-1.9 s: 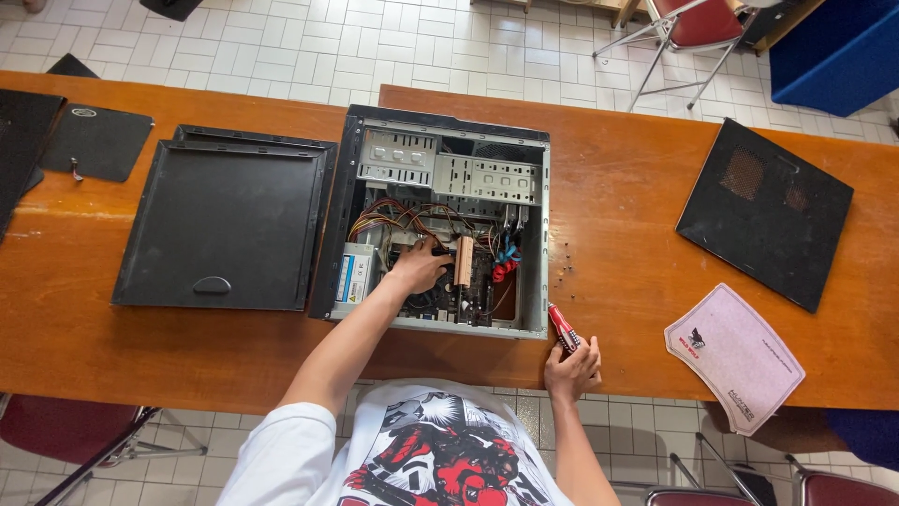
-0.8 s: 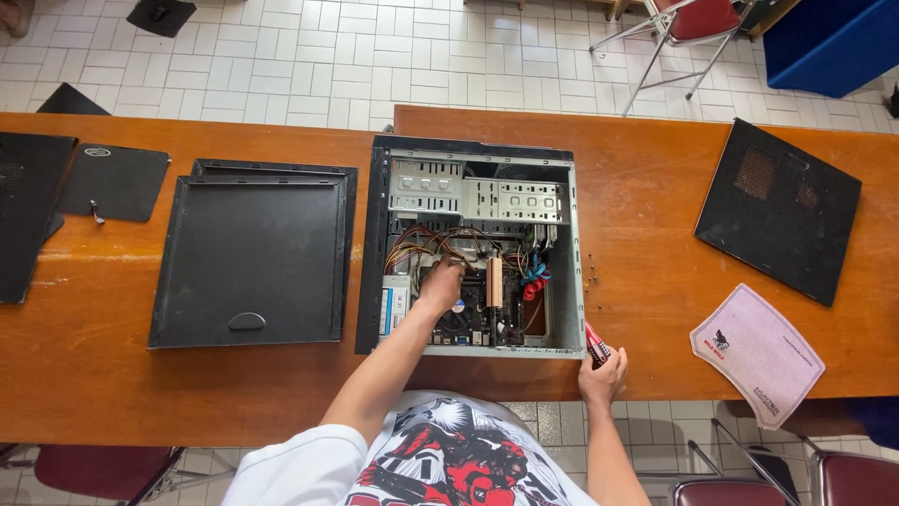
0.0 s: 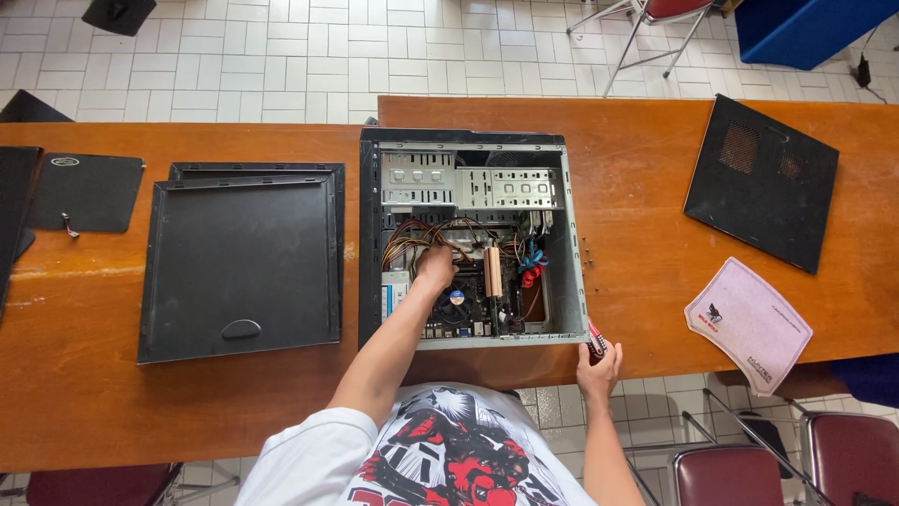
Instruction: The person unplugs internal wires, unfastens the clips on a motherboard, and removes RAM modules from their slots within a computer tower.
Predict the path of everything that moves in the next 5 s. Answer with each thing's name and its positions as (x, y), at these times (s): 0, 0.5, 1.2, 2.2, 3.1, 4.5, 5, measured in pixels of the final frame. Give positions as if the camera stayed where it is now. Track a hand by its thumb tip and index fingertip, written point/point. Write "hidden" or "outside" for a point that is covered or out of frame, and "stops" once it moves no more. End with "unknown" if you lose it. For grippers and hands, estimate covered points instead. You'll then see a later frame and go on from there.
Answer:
left hand: (455, 273)/(448, 267) (457, 274)/(446, 270) (457, 278)/(447, 272) (453, 281)/(448, 274) (425, 285)/(425, 268) (418, 291)/(412, 281) (421, 290)/(414, 279)
right hand: (580, 345)/(604, 340) (567, 347)/(603, 340) (565, 357)/(601, 342) (592, 329)/(603, 333) (648, 289)/(646, 291) (444, 287)/(462, 276) (450, 288)/(464, 268)

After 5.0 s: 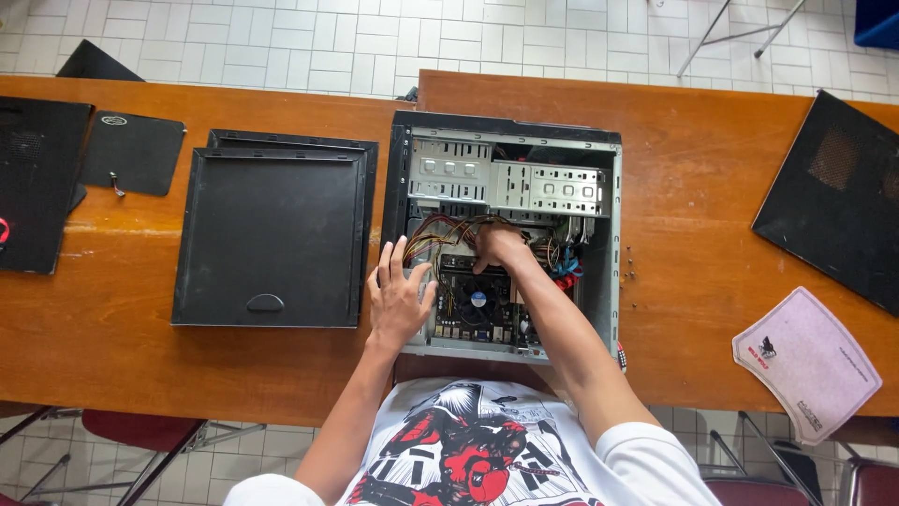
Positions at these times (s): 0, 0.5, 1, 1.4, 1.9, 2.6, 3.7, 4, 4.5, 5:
right hand: (470, 276)/(487, 257) (472, 273)/(482, 258) (476, 271)/(484, 253) (435, 272)/(443, 274) (438, 272)/(436, 273) (434, 265)/(431, 264) (440, 262)/(431, 262) (439, 265)/(431, 265) (446, 266)/(440, 262) (447, 272)/(450, 268)

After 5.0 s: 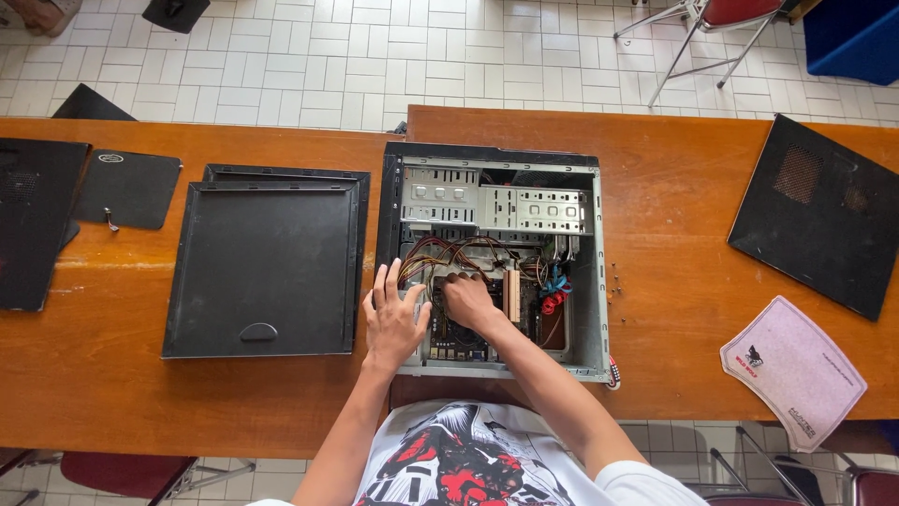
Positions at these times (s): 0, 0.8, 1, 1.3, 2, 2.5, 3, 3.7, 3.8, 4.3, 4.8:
right hand: (445, 295)/(446, 291) (443, 305)/(445, 294) (445, 304)/(445, 292) (452, 306)/(456, 294) (477, 309)/(487, 295) (472, 313)/(485, 300) (465, 310)/(486, 294) stops

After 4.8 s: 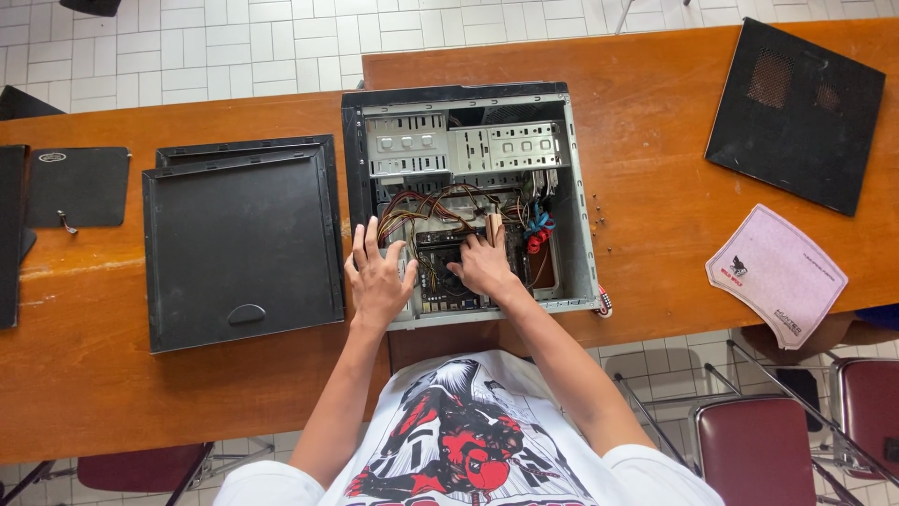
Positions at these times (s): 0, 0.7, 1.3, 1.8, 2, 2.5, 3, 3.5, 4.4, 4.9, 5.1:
left hand: (413, 263)/(403, 248) (413, 264)/(403, 249) (456, 260)/(459, 246) (474, 250)/(481, 242) (474, 245)/(481, 239) (478, 249)/(482, 233) (452, 217)/(455, 214) (452, 218)/(453, 218) (454, 217)/(453, 222) stops
right hand: (449, 266)/(466, 247) (448, 264)/(466, 248) (542, 229)/(537, 224) (567, 236)/(563, 236) (567, 238)/(562, 240) (563, 235)/(559, 241) stops

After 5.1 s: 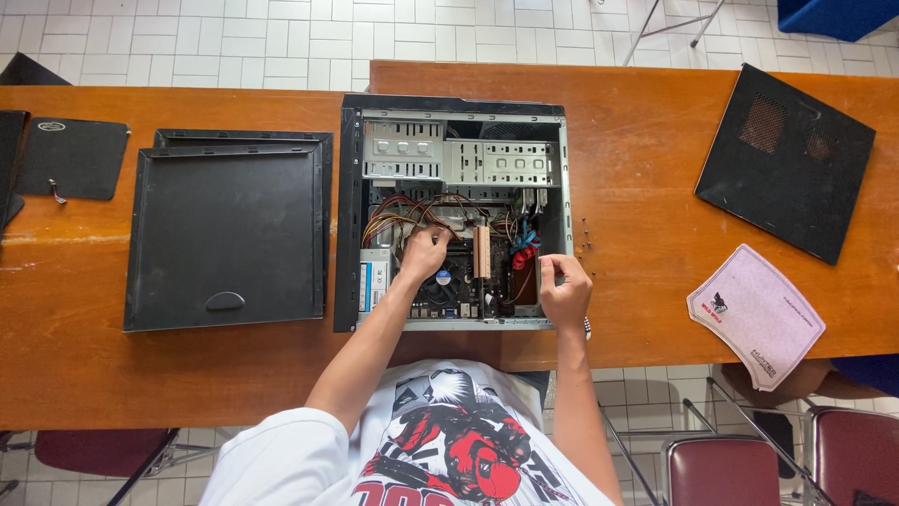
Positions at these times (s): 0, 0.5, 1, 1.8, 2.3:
left hand: (446, 234)/(449, 239) (450, 236)/(450, 242) (451, 235)/(452, 242) (449, 239)/(449, 242) (442, 252)/(443, 252)

